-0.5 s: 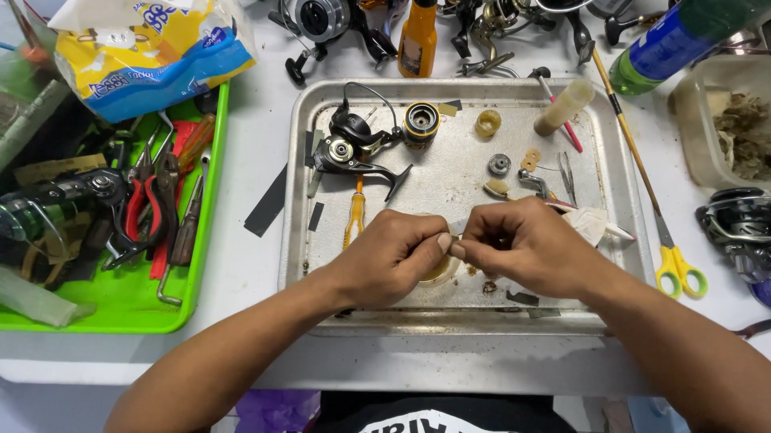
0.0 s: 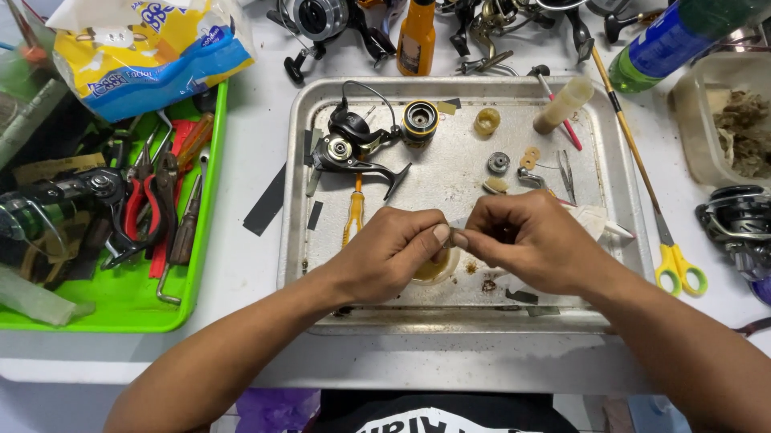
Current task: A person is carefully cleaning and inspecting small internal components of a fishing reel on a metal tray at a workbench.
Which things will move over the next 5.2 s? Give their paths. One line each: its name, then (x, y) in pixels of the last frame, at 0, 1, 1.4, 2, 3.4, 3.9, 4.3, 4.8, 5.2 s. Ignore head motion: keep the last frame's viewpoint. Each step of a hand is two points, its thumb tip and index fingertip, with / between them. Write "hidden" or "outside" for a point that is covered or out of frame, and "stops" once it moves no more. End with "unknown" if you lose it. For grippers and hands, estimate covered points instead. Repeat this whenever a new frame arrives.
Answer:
small round metal washer: (451, 236) (449, 237) (450, 238) (449, 242) (451, 243) (451, 249) (439, 215) (455, 241) (459, 240)
small dark piece of sandpaper: (457, 235) (456, 236) (458, 234) (454, 243) (456, 246) (453, 256) (462, 216) (457, 219) (456, 223)
left hand: (443, 225)/(439, 263) (442, 225)/(434, 263) (442, 229)/(430, 264) (442, 232)/(427, 266) (443, 235)/(428, 268) (446, 235)/(430, 268) (428, 206)/(427, 240) (454, 239)/(452, 272) (450, 238)/(453, 263)
right hand: (459, 245)/(473, 257) (456, 245)/(469, 259) (459, 241)/(474, 255) (453, 250)/(467, 264) (454, 252)/(470, 265) (450, 261)/(466, 273) (466, 216)/(467, 233) (461, 218)/(457, 227) (461, 225)/(461, 236)

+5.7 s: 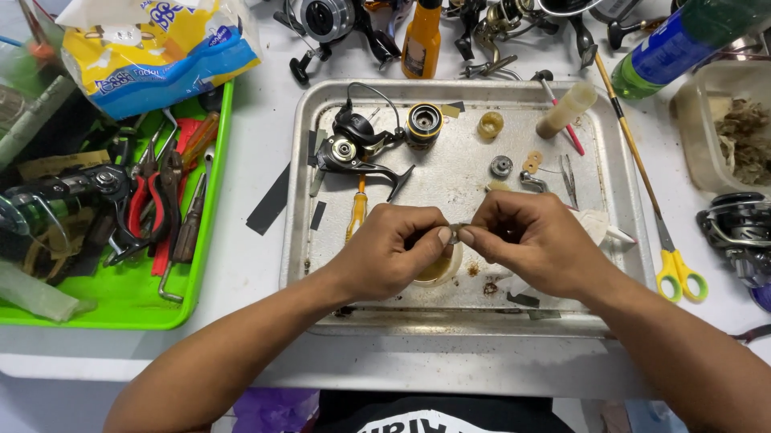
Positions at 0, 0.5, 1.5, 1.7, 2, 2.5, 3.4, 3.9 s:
small dark piece of sandpaper: (460, 230) (465, 226) (457, 236) (458, 234) (458, 237) (461, 234) (459, 240) (482, 216)
right hand: (463, 237)/(474, 247) (469, 231)/(476, 246) (453, 249)/(468, 259) (458, 246)/(473, 258) (459, 249)/(476, 261) (467, 241)/(480, 256) (457, 250)/(475, 263) (483, 215)/(494, 237)

